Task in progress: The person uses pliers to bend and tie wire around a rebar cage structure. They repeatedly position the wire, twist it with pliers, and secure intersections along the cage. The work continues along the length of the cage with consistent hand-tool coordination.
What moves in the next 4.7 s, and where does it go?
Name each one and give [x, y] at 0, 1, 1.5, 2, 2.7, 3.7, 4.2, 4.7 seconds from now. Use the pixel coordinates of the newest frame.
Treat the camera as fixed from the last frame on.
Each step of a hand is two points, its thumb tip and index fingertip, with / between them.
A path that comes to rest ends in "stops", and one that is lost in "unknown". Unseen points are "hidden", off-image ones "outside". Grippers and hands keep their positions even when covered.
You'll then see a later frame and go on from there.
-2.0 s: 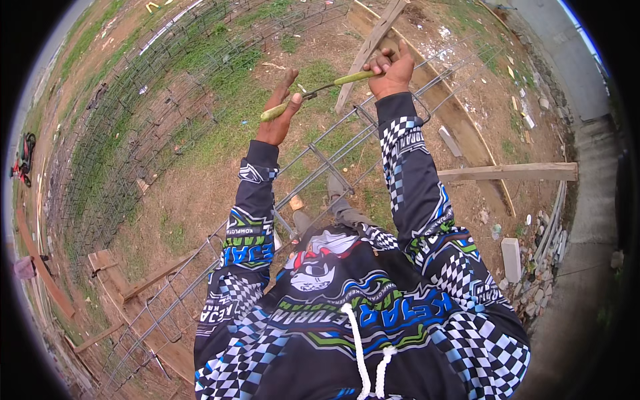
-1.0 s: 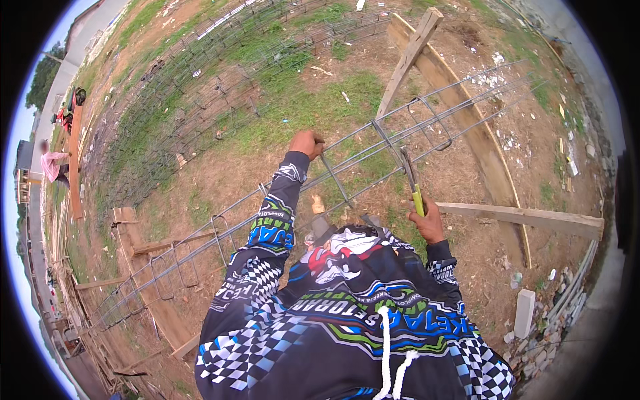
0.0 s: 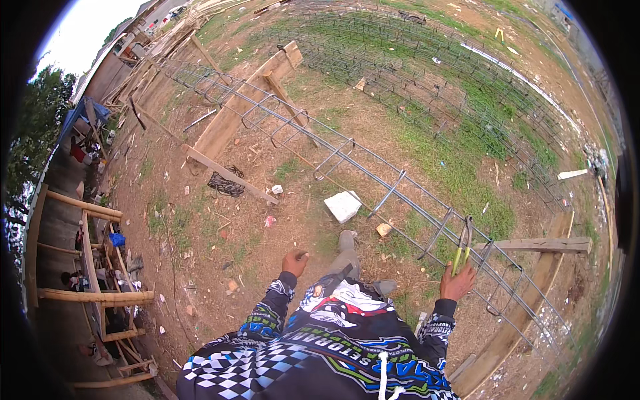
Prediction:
pliers with yellow-green handles: [463, 248] [160, 147] hidden hidden hidden hidden hidden hidden
left hand: [307, 255]/[305, 253] [246, 215]/[247, 217] [246, 274]/[248, 276] [218, 295]/[221, 295] [171, 229]/[174, 230] [124, 139]/[125, 140] [136, 98]/[137, 98] [137, 99]/[138, 98]
right hand: [451, 266]/[470, 260] [125, 205]/[132, 196] [216, 157]/[224, 157] [198, 143]/[207, 141] [169, 146]/[174, 142] [138, 101]/[141, 102] stops

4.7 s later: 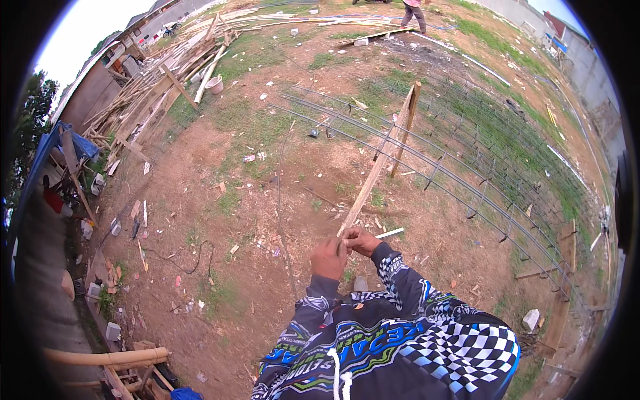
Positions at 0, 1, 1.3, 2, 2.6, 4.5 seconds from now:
short piece of thin tie wire: hidden [504, 294] [395, 312] [462, 372] [496, 360] [561, 373]
left hand: [343, 244]/[340, 240] [360, 252]/[354, 241] [410, 289]/[413, 291] [526, 288]/[529, 280] [567, 276]/[566, 279] [591, 309]/[591, 309]
right hand: [343, 241]/[343, 242] [509, 299]/[508, 293] [395, 316]/[391, 317] [471, 369]/[466, 365] [496, 363]/[497, 360] [560, 374]/[563, 370]

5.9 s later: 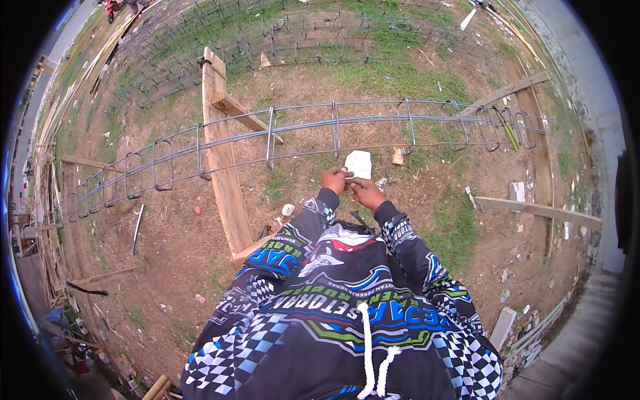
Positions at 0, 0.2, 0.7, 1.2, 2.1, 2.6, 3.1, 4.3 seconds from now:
short piece of thin tie wire: [348, 180] [341, 180] [340, 190] [315, 184] [336, 162] [337, 162] [336, 156] [346, 159]
left hand: [342, 168]/[347, 168] [336, 167]/[338, 169] [331, 175]/[336, 179] [309, 185]/[306, 186] [338, 149]/[327, 159] [338, 152]/[331, 158] [340, 151]/[332, 158] [292, 135]/[281, 136]
right hand: [349, 186]/[345, 184] [349, 187]/[344, 186] [346, 196]/[339, 200] [328, 181]/[324, 184] [337, 171]/[338, 169] [338, 171]/[341, 167] [339, 163]/[339, 159] [343, 162]/[342, 160]

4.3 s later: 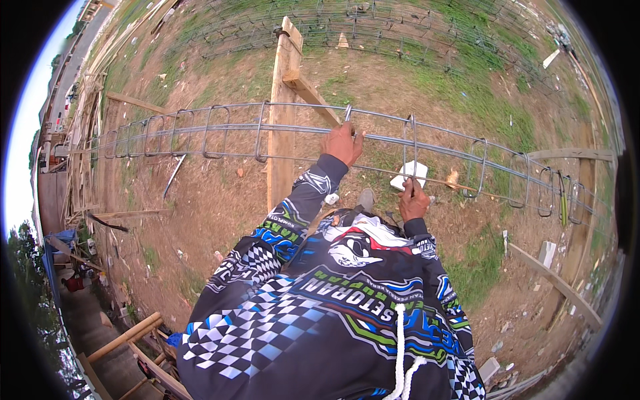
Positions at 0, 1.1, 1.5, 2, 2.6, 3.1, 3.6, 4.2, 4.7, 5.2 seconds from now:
left hand: [368, 141]/[355, 138] [337, 144]/[327, 148] [373, 145]/[364, 144] [422, 161]/[417, 167] [419, 163]/[409, 168] [420, 172]/[405, 174] [416, 174]/[404, 177] stops
right hand: [408, 182]/[407, 180] [410, 180]/[408, 180] [407, 181]/[407, 181] [408, 183]/[410, 179] [410, 183]/[410, 184] [409, 182]/[411, 180] [416, 192]/[411, 191] [419, 176]/[433, 169] [425, 177]/[432, 175] [412, 194]/[419, 192]

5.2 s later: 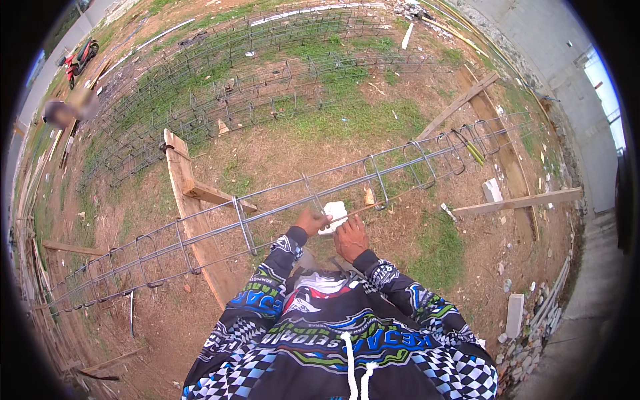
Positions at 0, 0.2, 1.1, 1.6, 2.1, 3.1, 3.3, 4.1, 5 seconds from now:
pliers with yellow-green handles: [471, 148] [471, 148] [471, 148] [471, 148] [471, 148] [464, 143] [462, 142] [396, 225] [354, 236]
short piece of thin tie wire: [335, 222] [333, 223] [331, 222] [332, 226] [338, 220] [307, 231] [306, 233] [328, 220] [337, 221]
left hand: [332, 217]/[325, 225] [333, 217]/[325, 225] [332, 218]/[323, 226] [330, 221]/[321, 227] [330, 221]/[320, 227] [306, 221]/[299, 235] [304, 223]/[298, 237] [328, 213]/[320, 226] [336, 211]/[330, 219]
right hand: [335, 236]/[339, 230] [334, 236]/[338, 234] [327, 231]/[333, 227] [337, 237]/[337, 239] [350, 221]/[353, 223] [469, 154]/[473, 143] [466, 155]/[467, 143] [397, 237]/[389, 218] [370, 251]/[361, 226]

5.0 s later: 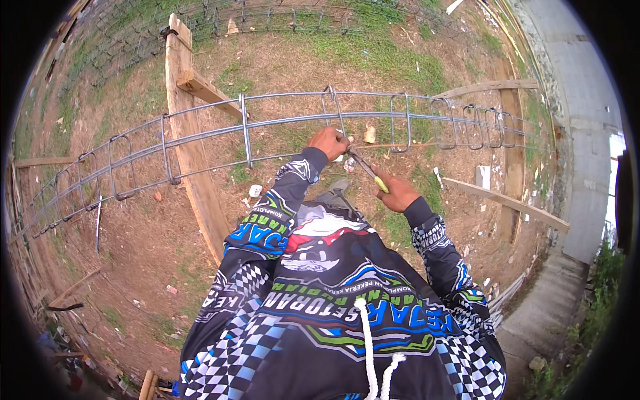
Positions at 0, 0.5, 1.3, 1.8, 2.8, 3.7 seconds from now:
right hand: [376, 193]/[373, 163] [380, 194]/[377, 170] [378, 194]/[386, 171] [377, 189]/[381, 185] [367, 203]/[369, 209] [372, 201]/[380, 186]

